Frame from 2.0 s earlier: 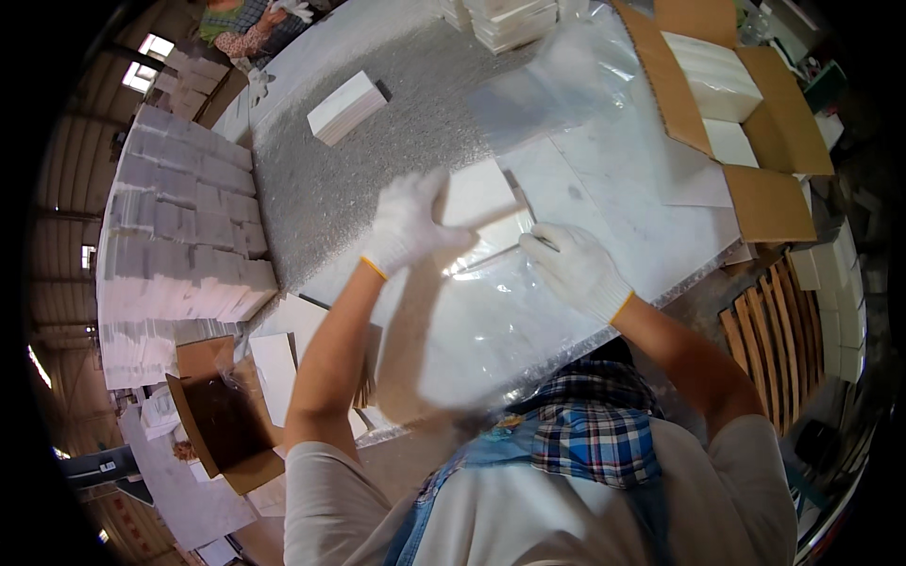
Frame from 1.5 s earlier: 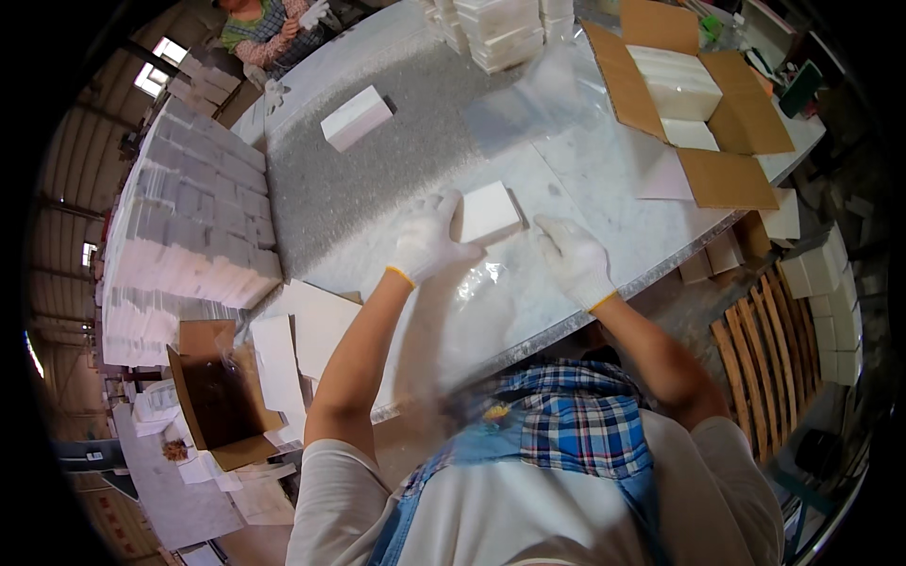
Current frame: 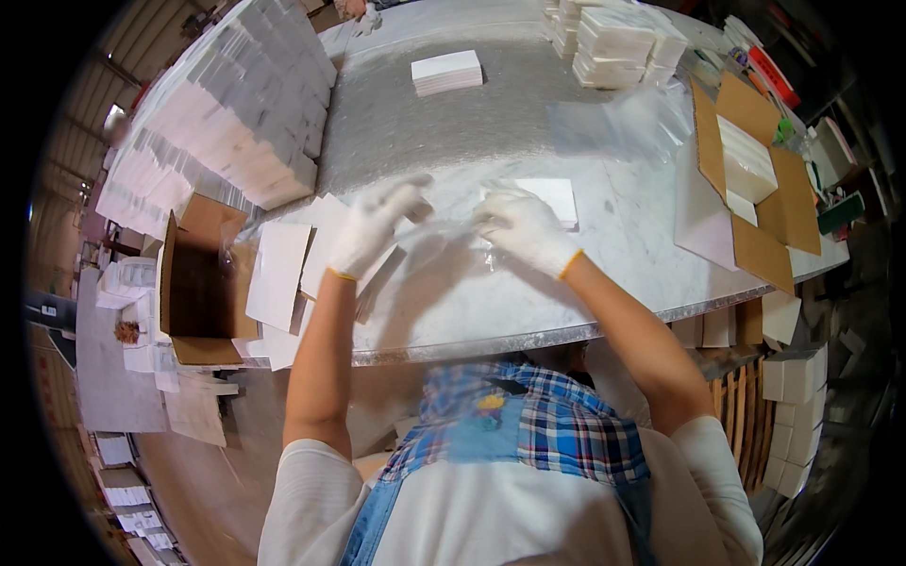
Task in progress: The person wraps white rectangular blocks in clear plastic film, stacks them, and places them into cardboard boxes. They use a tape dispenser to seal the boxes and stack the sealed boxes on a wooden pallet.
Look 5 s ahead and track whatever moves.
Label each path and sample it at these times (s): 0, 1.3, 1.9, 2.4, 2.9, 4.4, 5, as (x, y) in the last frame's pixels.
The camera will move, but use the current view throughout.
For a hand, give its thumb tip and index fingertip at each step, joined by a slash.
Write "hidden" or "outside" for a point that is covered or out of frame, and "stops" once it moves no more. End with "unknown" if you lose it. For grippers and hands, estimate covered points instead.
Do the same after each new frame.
white rectangular tile: (446, 67) (446, 67) (446, 67) (448, 72) (501, 130) (540, 213) (540, 213)
clear plastic film sheet: (467, 238) (524, 198) (509, 170) (511, 183) (518, 196) (549, 173) (534, 288)
left hand: (418, 196)/(426, 187) (498, 183)/(498, 190) (431, 86)/(412, 75) (446, 88)/(447, 57) (499, 156)/(494, 107) (524, 149)/(525, 129) (513, 362)/(514, 350)
right hand: (484, 228)/(477, 215) (535, 162)/(535, 173) (526, 176)/(533, 169) (527, 178)/(536, 175) (527, 169)/(535, 169) (574, 133)/(563, 118) (556, 370)/(561, 363)

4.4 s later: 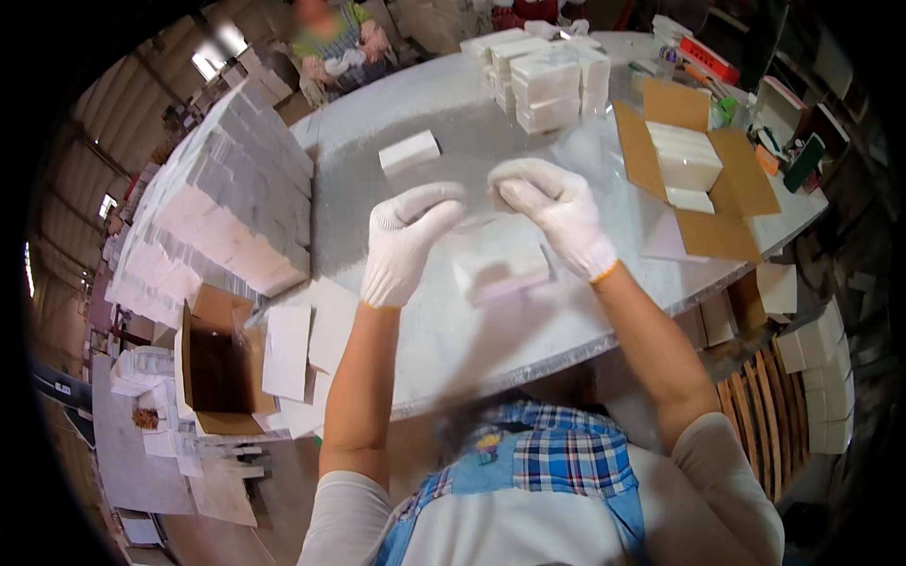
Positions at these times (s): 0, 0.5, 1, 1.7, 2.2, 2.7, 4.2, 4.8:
white rectangular tile: (408, 150) (408, 150) (410, 145) (410, 155) (492, 236) (505, 255) (498, 263) (498, 263)
broken white tile pieces: hidden hidden hidden (434, 145) (434, 145) (434, 145) (434, 145) (413, 155)
clear plastic film sheet: (484, 226) (513, 329) (514, 328) (506, 358) (524, 320) (525, 315) (489, 245) (485, 255)
left hand: (459, 213)/(458, 195) (505, 399)/(504, 387) (412, 169)/(404, 144) (409, 176)/(393, 153) (490, 265)/(470, 221) (500, 287)/(487, 231) (463, 245)/(460, 257) (415, 180)/(396, 152)
right hand: (494, 188)/(484, 178) (547, 398)/(551, 391) (539, 398)/(544, 399) (539, 416)/(536, 413) (539, 391)/(545, 389) (532, 391)/(541, 387) (492, 210)/(494, 210) (491, 228)/(496, 228)

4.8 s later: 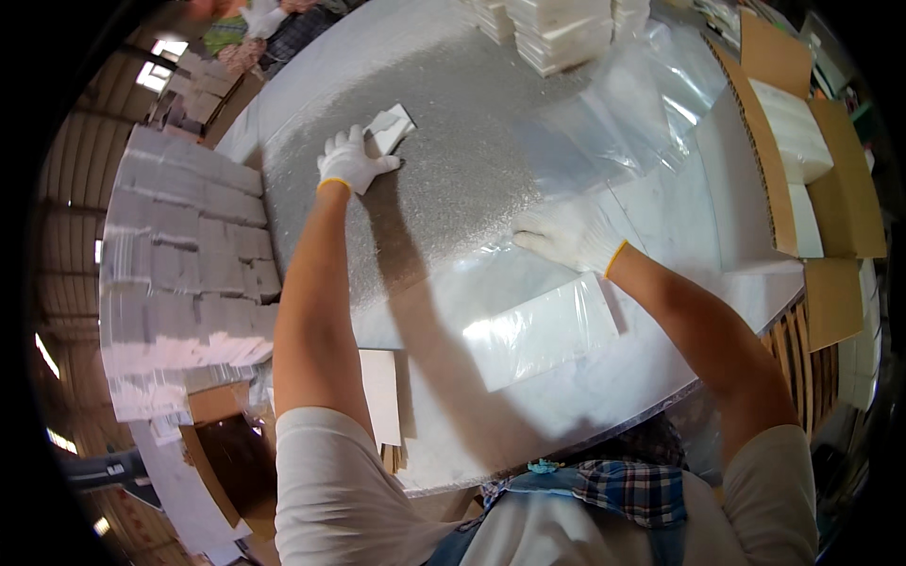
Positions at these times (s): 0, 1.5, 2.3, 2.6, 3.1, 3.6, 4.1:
broken white tile pieces: (382, 136) (576, 322) (543, 344) (543, 344) (559, 333) (554, 321) (564, 318)
clear plastic film sheet: (517, 276) (513, 244) (529, 283) (541, 346) (555, 337) (552, 331) (564, 337)
left hand: (396, 164)/(360, 130) (543, 357)/(535, 278) (487, 291)/(456, 240) (489, 367)/(498, 359) (541, 352)/(508, 284) (530, 347)/(520, 276) (549, 349)/(534, 278)
right hand: (521, 237)/(525, 230) (520, 210)/(519, 203) (569, 279)/(563, 257) (607, 336)/(591, 331) (603, 348)/(591, 346) (601, 344)/(602, 336) (628, 342)/(632, 310)

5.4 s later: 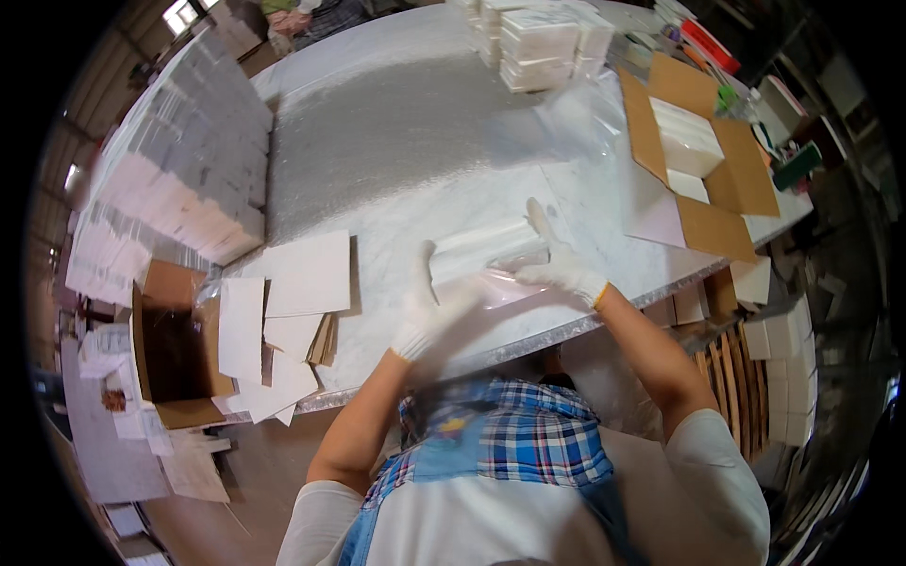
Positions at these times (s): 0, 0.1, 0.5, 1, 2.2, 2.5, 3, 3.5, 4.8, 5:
film-wrapped stack of white tiles: (486, 260) (489, 265) (489, 280) (492, 279) (708, 177) (712, 153) (691, 158) (687, 168) (689, 144) (689, 144)
left hand: (477, 296)/(431, 245) (483, 313)/(431, 246) (490, 332)/(425, 255) (483, 327)/(426, 248) (708, 230)/(675, 103) (697, 178)/(679, 96) (679, 189)/(659, 113) (665, 198)/(659, 122) (682, 173)/(650, 173) (677, 173)/(642, 171)
right hand: (516, 278)/(532, 206) (516, 303)/(535, 213) (514, 321)/(544, 228) (514, 318)/(547, 228) (747, 248)/(755, 151) (747, 203)/(750, 133) (731, 198)/(728, 131) (720, 216)/(719, 147) (721, 188)/(754, 167) (710, 179)/(737, 155)

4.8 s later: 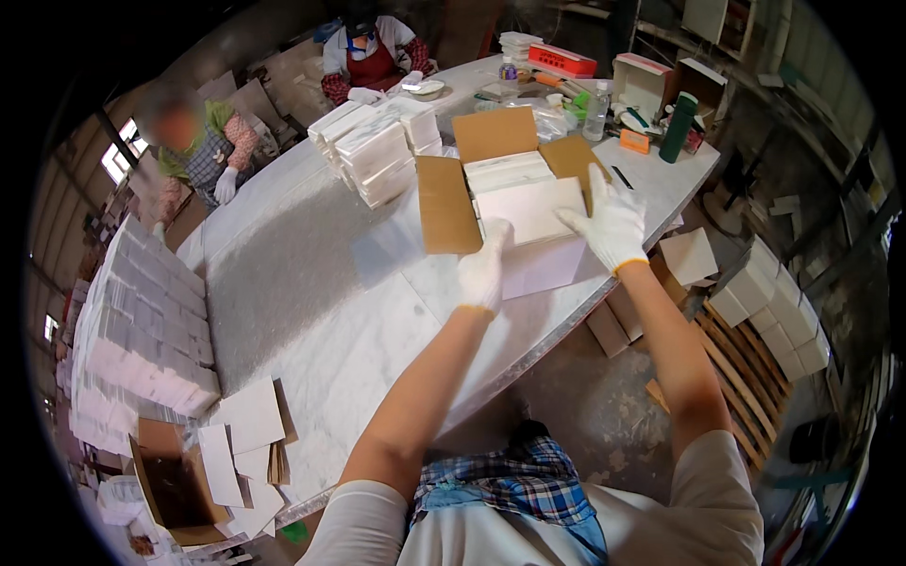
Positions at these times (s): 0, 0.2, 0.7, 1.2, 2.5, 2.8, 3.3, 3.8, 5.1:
white cardboard box with brown interior: (524, 219) (523, 219) (526, 215) (524, 218) (519, 219) (524, 224) (484, 249) (478, 255) (496, 271)
left hand: (504, 226)/(489, 237) (505, 226)/(485, 237) (506, 228)/(488, 239) (506, 228)/(492, 235) (483, 165)/(471, 158) (490, 152)/(478, 159) (416, 251)/(405, 269) (430, 228)/(424, 213) (444, 246)/(449, 224)
right hand: (561, 213)/(593, 169) (550, 209)/(573, 167) (516, 154)/(508, 103) (526, 154)/(514, 147) (498, 181)/(508, 167) (501, 188)/(510, 172) (468, 241)/(451, 226) (462, 290)/(456, 238) (490, 309)/(475, 256)

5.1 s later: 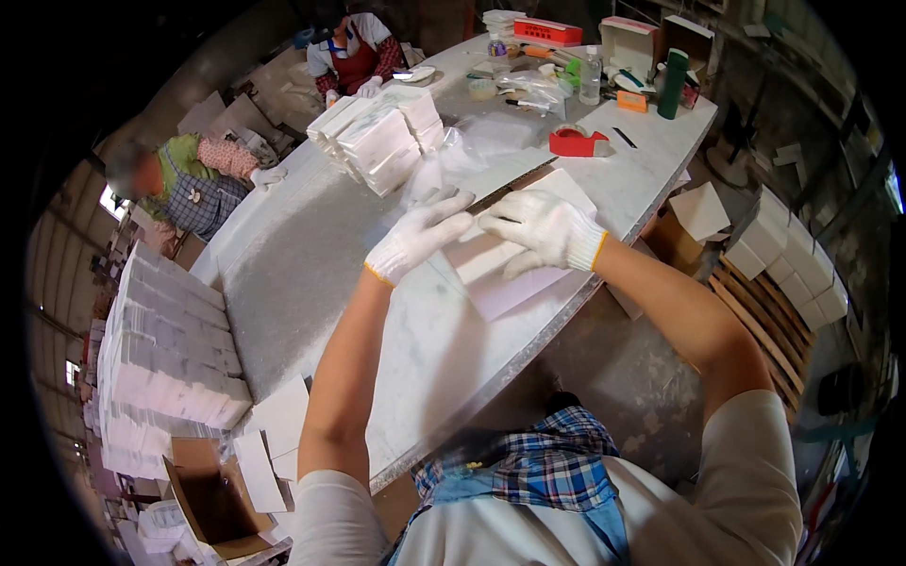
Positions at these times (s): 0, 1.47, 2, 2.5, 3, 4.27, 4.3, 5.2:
white cardboard box with brown interior: (512, 238) (515, 224) (512, 228) (548, 200) (525, 221) (508, 209) stops
red tape dispenser: (579, 143) (579, 143) (579, 143) (573, 148) (580, 115) (477, 185) stops
left hand: (458, 219)/(460, 198) (483, 212)/(461, 189) (498, 168)/(493, 151) (559, 159)/(569, 138) (565, 120)/(559, 117) (475, 168)/(462, 192) stops
right hand: (511, 275)/(490, 224) (557, 269)/(534, 194) (546, 257)/(524, 190) (561, 195)/(547, 172) (543, 226)/(527, 193) (535, 190)/(534, 165) (534, 174)/(532, 166) (524, 143)/(502, 172)

